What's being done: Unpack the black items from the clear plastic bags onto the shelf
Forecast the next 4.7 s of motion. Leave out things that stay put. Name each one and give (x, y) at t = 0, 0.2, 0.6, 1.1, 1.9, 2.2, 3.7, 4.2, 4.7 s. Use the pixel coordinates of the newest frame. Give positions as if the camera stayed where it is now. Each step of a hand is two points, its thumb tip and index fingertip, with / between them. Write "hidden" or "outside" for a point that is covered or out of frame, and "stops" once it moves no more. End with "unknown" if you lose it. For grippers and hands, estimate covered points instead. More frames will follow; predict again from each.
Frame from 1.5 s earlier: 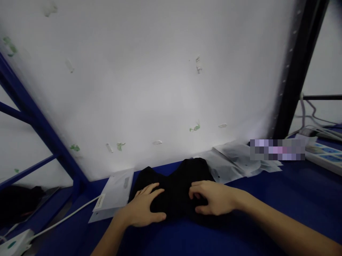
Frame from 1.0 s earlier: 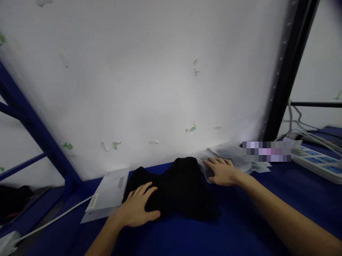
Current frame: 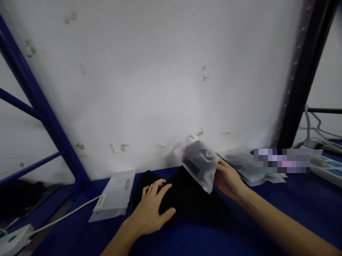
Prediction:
frosted clear plastic zip bag: (198, 162) (184, 176) (167, 182) (177, 192) (193, 229) (199, 246) (183, 238) (179, 212) (183, 191)
left hand: (171, 210)/(172, 186) (173, 203)/(176, 183) (151, 187)/(155, 186) (180, 220)/(185, 196) (171, 192)/(172, 200) (179, 203)/(179, 207) (167, 187)/(168, 189) unknown
right hand: (207, 162)/(206, 158) (196, 180)/(194, 169) (194, 183)/(184, 180) (194, 198)/(180, 182) (189, 185)/(188, 189) (187, 195)/(186, 196) (189, 218)/(180, 204) (189, 204)/(185, 191) (191, 190)/(193, 179)

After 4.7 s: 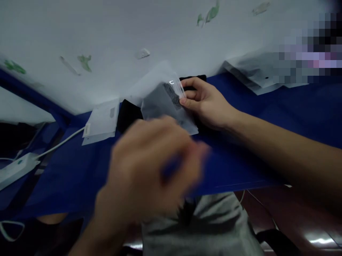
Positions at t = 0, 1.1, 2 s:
frosted clear plastic zip bag: (162, 101) (157, 102) (92, 118)
left hand: (170, 124)/(165, 137) (142, 110)/(145, 107) (80, 116)/(75, 112)
right hand: (175, 101)/(179, 90) (172, 105)/(163, 102) (189, 86)/(191, 86)

